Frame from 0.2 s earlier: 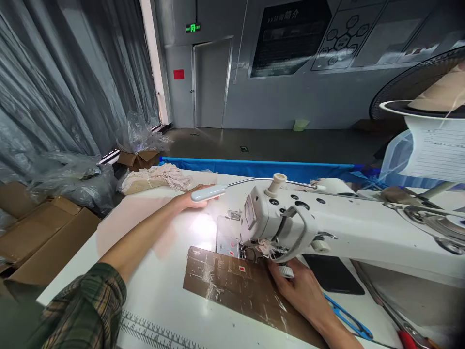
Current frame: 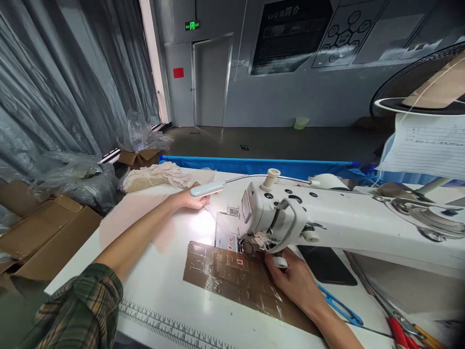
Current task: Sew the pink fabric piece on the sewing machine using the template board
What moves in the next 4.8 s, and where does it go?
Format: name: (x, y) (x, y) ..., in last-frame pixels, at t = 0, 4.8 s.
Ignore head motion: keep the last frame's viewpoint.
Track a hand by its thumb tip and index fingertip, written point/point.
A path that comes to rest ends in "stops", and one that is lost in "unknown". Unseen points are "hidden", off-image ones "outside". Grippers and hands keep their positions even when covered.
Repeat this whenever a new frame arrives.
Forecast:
right hand: (269, 254)/(269, 263) (197, 259)/(191, 251)

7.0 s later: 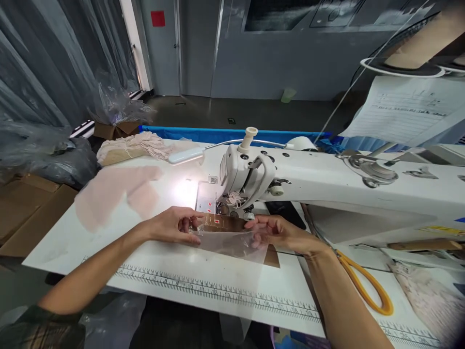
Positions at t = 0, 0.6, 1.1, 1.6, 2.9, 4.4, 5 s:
sheer pink fabric piece: (229, 247) (232, 260) (233, 277) (221, 232) (197, 219) stops
left hand: (200, 243)/(208, 218) (222, 262)/(231, 223) (210, 299)/(200, 287) (197, 201)/(198, 197) (193, 217)/(189, 201) (185, 235)/(182, 192) (187, 223)/(181, 195)
right hand: (256, 238)/(245, 229) (238, 249)/(220, 239) (255, 254)/(232, 241) (240, 224)/(252, 229) (221, 230)/(210, 220) (219, 226)/(210, 217) (225, 230)/(211, 222)

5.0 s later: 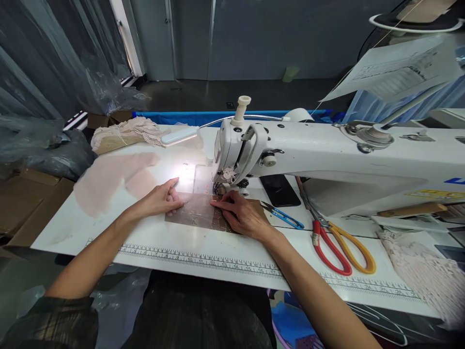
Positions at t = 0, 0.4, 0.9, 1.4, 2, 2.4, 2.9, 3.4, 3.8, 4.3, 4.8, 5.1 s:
sheer pink fabric piece: (195, 202) (195, 202) (195, 202) (200, 204) (201, 203) (200, 202) (202, 199) (201, 197) (201, 196) (203, 195) (207, 200) (205, 201)
left hand: (186, 204)/(179, 178) (186, 205)/(182, 179) (185, 194)/(181, 174) (212, 200)/(209, 192) (208, 199)/(211, 188) (209, 199)/(211, 188) (213, 202)/(212, 205) (210, 209)/(215, 199) (212, 202)/(212, 191) (203, 177)/(200, 175) (204, 228)/(200, 223) (205, 219)/(202, 221)
right hand: (223, 209)/(209, 203) (227, 207)/(213, 201) (224, 218)/(209, 216) (224, 214)/(211, 210) (223, 214)/(211, 208) (223, 213)/(211, 208) (223, 214)/(212, 209) (223, 212)/(213, 203) (223, 211)/(212, 200) (228, 206)/(217, 199) (231, 202)/(220, 197) (215, 230)/(209, 215)

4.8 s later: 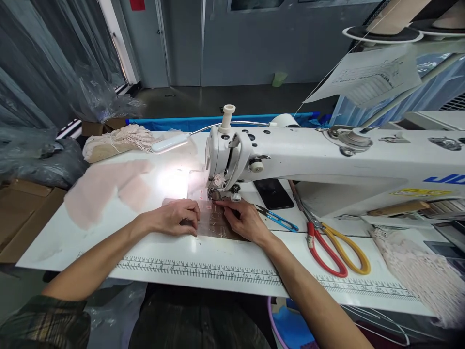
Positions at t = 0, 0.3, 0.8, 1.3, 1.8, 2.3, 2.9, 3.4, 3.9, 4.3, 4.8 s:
sheer pink fabric piece: (201, 206) (199, 207) (198, 204) (197, 203) (197, 203) (198, 198) (198, 196) (197, 193) (198, 190) (197, 188) (196, 186)
left hand: (198, 235)/(194, 230) (199, 226)/(196, 228) (202, 225)/(202, 229) (202, 229)/(202, 234) (202, 233)/(200, 235) (200, 238)/(203, 234) (201, 232)/(201, 223) (204, 226)/(205, 214) (204, 224)/(205, 205) (204, 223)/(204, 203) (205, 222)/(205, 198)
right hand: (225, 207)/(214, 202) (209, 236)/(203, 221) (220, 211)/(212, 207) (219, 214)/(208, 206) (219, 218)/(206, 213) (218, 218)/(207, 210) (215, 214)/(208, 206) (216, 211)/(209, 202) (217, 212)/(209, 204) (217, 211)/(209, 202) (225, 207)/(217, 205)

